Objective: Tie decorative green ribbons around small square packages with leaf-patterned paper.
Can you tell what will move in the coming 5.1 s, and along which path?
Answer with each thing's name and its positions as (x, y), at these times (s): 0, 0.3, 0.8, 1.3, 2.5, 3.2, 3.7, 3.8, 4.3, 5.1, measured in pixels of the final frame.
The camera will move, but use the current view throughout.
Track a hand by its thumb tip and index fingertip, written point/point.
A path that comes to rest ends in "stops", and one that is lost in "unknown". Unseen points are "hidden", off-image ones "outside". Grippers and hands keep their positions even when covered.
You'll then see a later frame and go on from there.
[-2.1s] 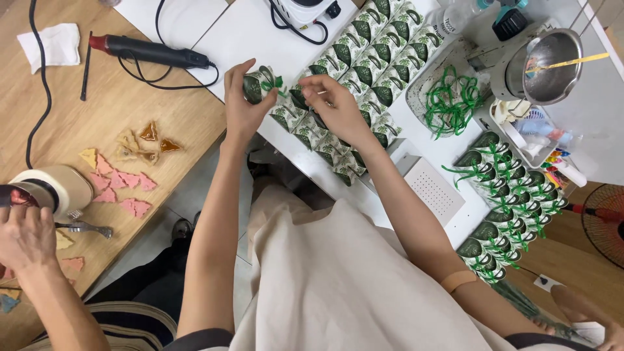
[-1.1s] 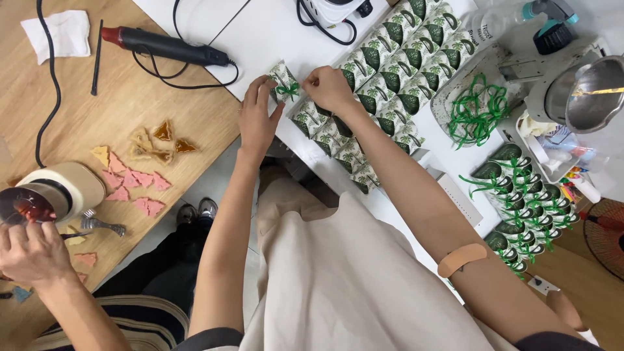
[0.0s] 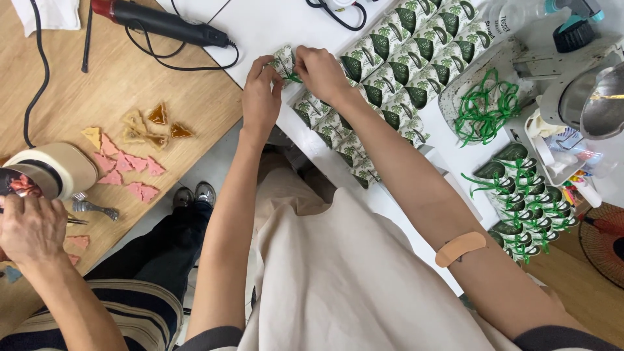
leaf-patterned package with green bow: (283, 64) (284, 64) (284, 72) (283, 70) (284, 73) (282, 73) (283, 80) (282, 78) (285, 76) (288, 67)
left hand: (277, 83)/(276, 81) (278, 83)/(274, 80) (284, 91)/(275, 54) (286, 93)/(286, 95) (282, 90)/(280, 94) (293, 85)/(258, 69) (293, 90)/(279, 58) (291, 90)/(281, 61) (291, 89)/(283, 66) (282, 89)/(278, 43)
right hand: (299, 68)/(302, 65) (298, 69)/(303, 64) (300, 92)/(301, 81) (301, 85)/(301, 85) (302, 88)/(305, 91) (307, 91)/(306, 88) (301, 92)/(295, 77) (301, 91)/(295, 78) (302, 82)/(300, 81) (323, 101)/(325, 88)

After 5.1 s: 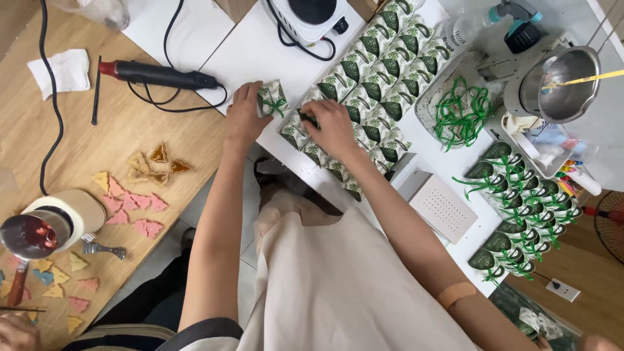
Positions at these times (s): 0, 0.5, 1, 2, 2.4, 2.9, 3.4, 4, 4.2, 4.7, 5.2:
leaf-patterned package with green bow: (270, 99) (248, 30) (264, 21) stops
leaf-patterned package: (294, 132) (294, 132) (294, 132) (294, 132) (294, 132) (294, 132) (294, 132) (301, 131) (302, 131) (307, 130) (277, 114)
green ribbon: hidden hidden hidden (448, 121) (442, 134) (331, 179) (317, 164) (355, 125) (347, 135) (346, 147) (340, 143)
left hand: (270, 120)/(260, 82) (260, 55)/(228, 22) (255, 84)/(219, 60) (276, 165)/(246, 145) (313, 152)/(308, 140) (296, 122)/(319, 119) (274, 126)/(298, 116) (367, 138)/(383, 118) (339, 130)/(351, 115) (315, 132)/(303, 140) (279, 116)/(274, 121)
right hand: (306, 124)/(306, 112) (340, 162)/(340, 152) (381, 140)/(380, 133) (448, 123)/(454, 122) (444, 128)/(448, 108) (359, 216)/(359, 207) (371, 208)/(364, 197) (379, 133)/(353, 126) (362, 136)/(356, 144) (354, 153)/(353, 148) (335, 142)/(335, 139)

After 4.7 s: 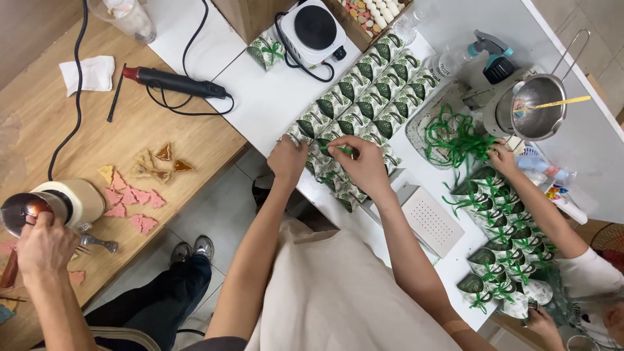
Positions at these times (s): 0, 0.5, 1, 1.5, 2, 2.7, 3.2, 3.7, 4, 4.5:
leaf-patterned package: (294, 137) (266, 120) (256, 104) (262, 104) (261, 110) stops
green ribbon: (325, 145) (321, 144) (292, 111) (280, 114) (261, 112) (276, 126) (275, 128) (281, 119) stops
left hand: (304, 142)/(292, 149) (269, 124)/(265, 128) (255, 122)/(252, 106) (264, 115)/(262, 111) (218, 113)/(219, 117) (272, 130)/(271, 124) (274, 131)/(272, 128) (269, 125)/(267, 123) stops
right hand: (331, 151)/(331, 147) (315, 142)/(316, 141) (285, 111)/(286, 108) (269, 114)/(269, 112) (301, 124)/(299, 117) (297, 131)/(290, 124) (283, 131)/(282, 125) (306, 123)/(301, 113) (305, 123)/(305, 114) (301, 112)/(296, 112)

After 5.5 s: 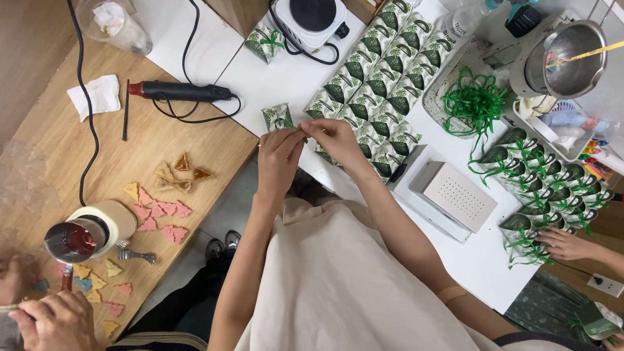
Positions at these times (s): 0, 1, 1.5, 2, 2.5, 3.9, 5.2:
green ribbon: (300, 132) (290, 126) (285, 139) (292, 139) (283, 136) (283, 132) (286, 129)
left hand: (301, 141)/(303, 133) (285, 128)/(287, 130) (291, 165)/(290, 158) (301, 173)/(300, 169) (246, 153)/(244, 155) (280, 138)/(267, 134) (275, 128)/(273, 133)
right hand: (307, 125)/(302, 126) (302, 135)/(305, 139) (298, 139)/(294, 133) (299, 153)/(296, 147) (315, 125)/(319, 124) (290, 132)/(293, 119) (293, 126)/(298, 126)

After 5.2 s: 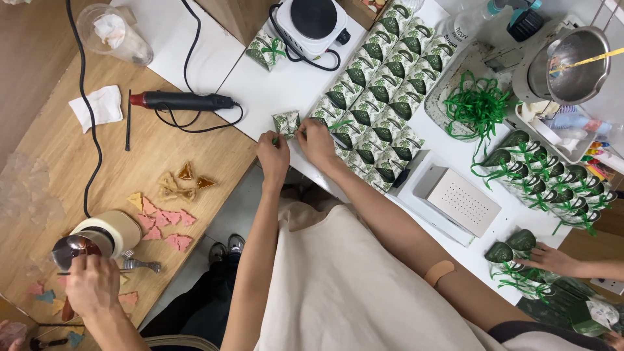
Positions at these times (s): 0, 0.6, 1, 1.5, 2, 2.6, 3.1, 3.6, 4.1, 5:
left hand: (280, 134)/(278, 139) (277, 144)/(282, 149) (281, 135)/(282, 136) (286, 135)/(286, 130) (289, 141)/(288, 136) (290, 145)/(287, 135) (292, 146)/(292, 140) (293, 150)/(293, 143) (295, 143)/(292, 141) (283, 147)/(282, 142)
right hand: (298, 132)/(303, 131) (305, 144)/(309, 145) (295, 141)/(293, 130) (293, 134)/(292, 128) (293, 140)/(293, 134) (294, 142)/(293, 136) (300, 132)/(296, 132) (294, 137)/(298, 139) (299, 137)/(304, 140) (297, 145)/(281, 135)

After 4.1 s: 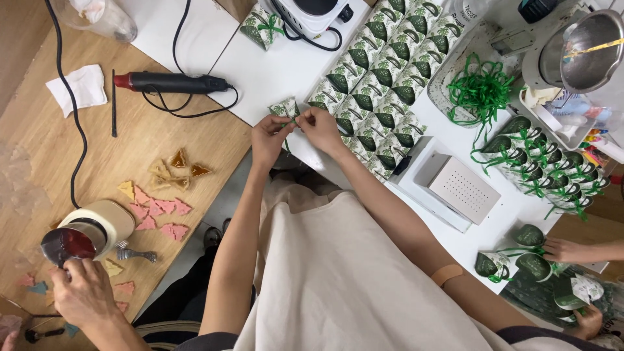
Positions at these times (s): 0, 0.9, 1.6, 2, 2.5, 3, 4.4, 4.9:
leaf-patterned package: (285, 109) (277, 109) (285, 129) (284, 127) (283, 125) (283, 124) (285, 122) (290, 132)
green ribbon: (292, 122) (281, 122) (277, 123) (277, 124) (278, 122) (279, 119) (282, 119) (290, 138)
left hand: (293, 125)/(290, 123) (280, 128)/(279, 124) (275, 123)/(272, 122) (275, 129)/(273, 125) (279, 135)/(277, 132) (279, 138)/(278, 135) (288, 147)/(272, 95) (290, 155)/(271, 117)
right hand: (297, 118)/(302, 121) (295, 127)/(278, 116) (283, 121)/(280, 117) (283, 118)/(284, 115) (284, 112)/(284, 111) (286, 106)/(286, 104) (304, 133)/(309, 117) (303, 134)/(306, 113)

